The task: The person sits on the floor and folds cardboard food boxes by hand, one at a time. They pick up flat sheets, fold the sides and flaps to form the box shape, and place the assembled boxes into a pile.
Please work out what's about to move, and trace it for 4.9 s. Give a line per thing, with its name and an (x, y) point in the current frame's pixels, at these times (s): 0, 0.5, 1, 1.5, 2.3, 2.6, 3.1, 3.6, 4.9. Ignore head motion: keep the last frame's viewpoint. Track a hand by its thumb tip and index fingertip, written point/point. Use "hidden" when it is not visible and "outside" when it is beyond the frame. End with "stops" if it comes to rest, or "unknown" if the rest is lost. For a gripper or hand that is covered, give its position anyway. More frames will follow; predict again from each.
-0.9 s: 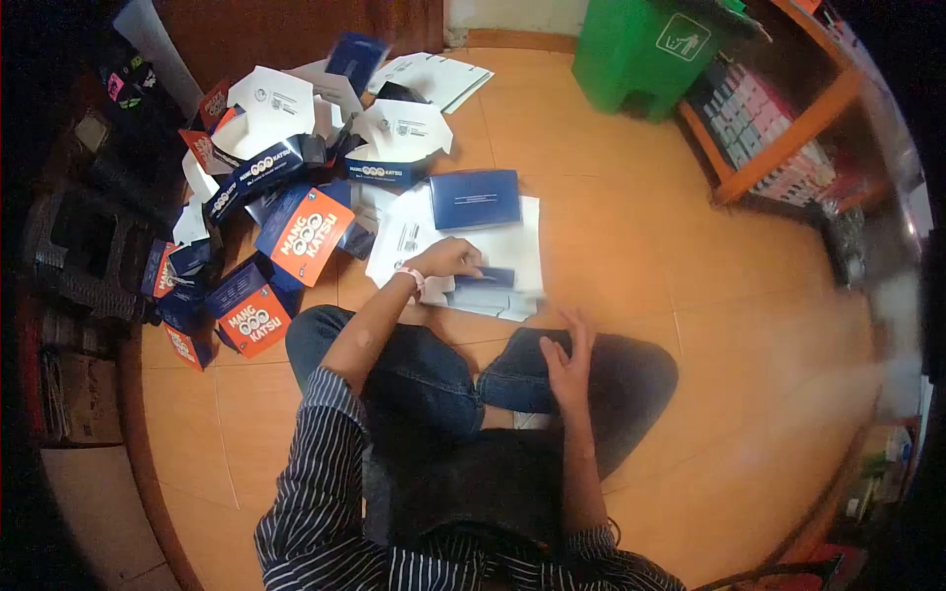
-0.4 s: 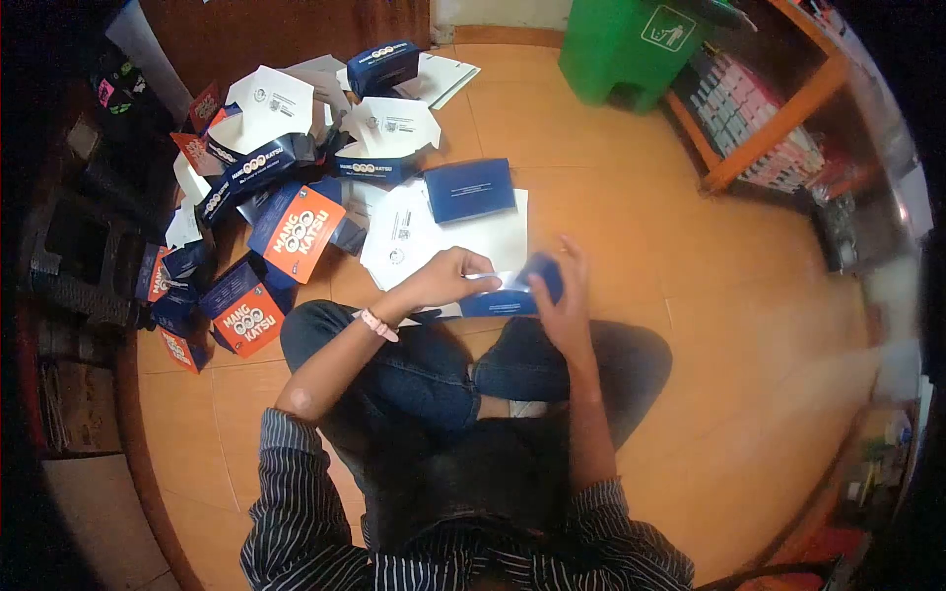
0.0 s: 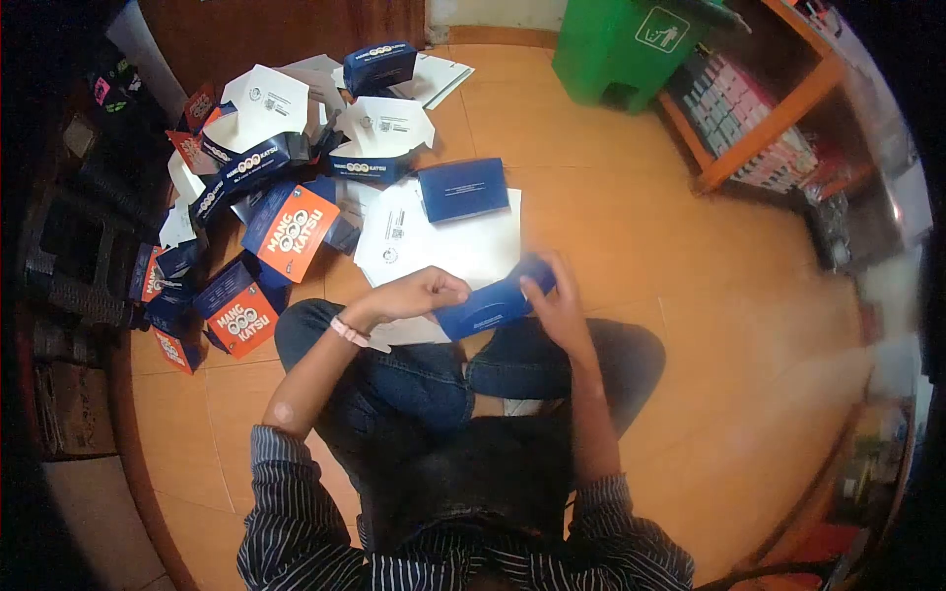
navy and orange cardboard food box: (473, 310) (485, 307) (502, 269) (493, 295) (480, 293) (480, 297) (482, 272) (544, 194) (497, 317)
flat cardboard food box sheet: hidden hidden hidden (467, 353) hidden hidden (641, 299) stops
left hand: (472, 300)/(472, 315) (474, 327)/(495, 315) (483, 295)/(491, 279) (488, 300)/(493, 287) (449, 350)/(444, 342) (463, 384)/(456, 371) (467, 264)/(445, 240) (448, 270)/(377, 209) (459, 344)/(465, 334)
right hand: (515, 288)/(519, 265) (583, 293)/(578, 290) (547, 289)/(616, 240) (569, 287)/(579, 274) (515, 329)/(517, 317) (516, 312)/(517, 310) (550, 289)/(555, 295) (646, 289)/(628, 263) (534, 347)/(540, 337)

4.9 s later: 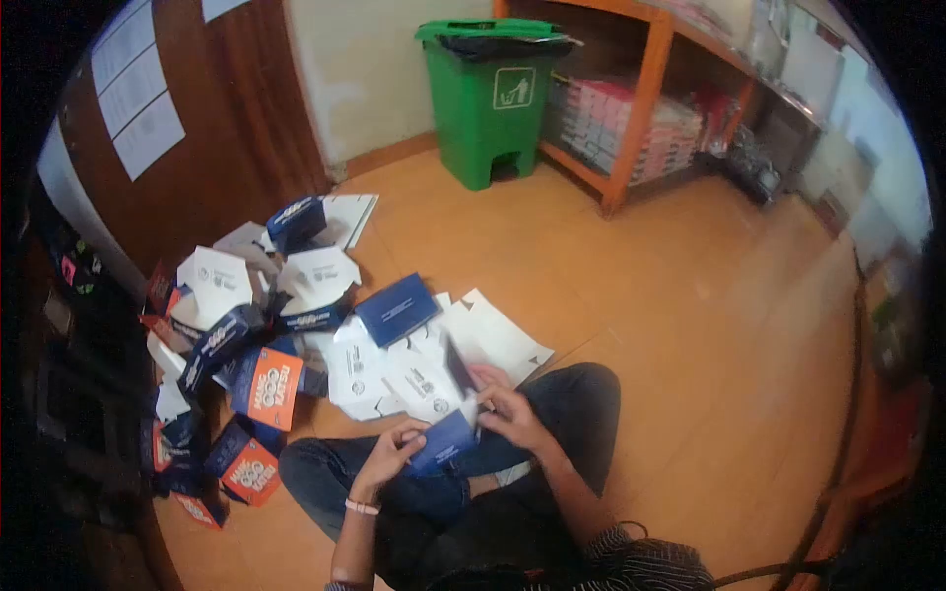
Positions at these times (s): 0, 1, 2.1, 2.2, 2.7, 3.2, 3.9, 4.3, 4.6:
navy and orange cardboard food box: (443, 406) (424, 435) (420, 354) (411, 355) (392, 352) (430, 353) (424, 346) (161, 299) (201, 285)
flat cardboard food box sheet: (488, 343) (488, 343) (488, 343) (488, 343) (488, 343) (488, 343) (488, 343) (488, 343) (440, 371)
left hand: (425, 438)/(429, 429) (415, 445)/(416, 432) (392, 409)/(380, 393) (381, 410)/(369, 407) (368, 412)/(359, 413) (410, 400)/(398, 381) (420, 423)/(408, 376) (410, 381)/(399, 341) (516, 414)/(508, 374)
right hand: (477, 418)/(478, 408) (437, 437)/(426, 425) (452, 384)/(464, 387) (443, 386)/(456, 389) (424, 386)/(439, 387) (447, 386)/(453, 381) (429, 392)/(425, 370) (504, 400)/(507, 365) (515, 403)/(521, 370)

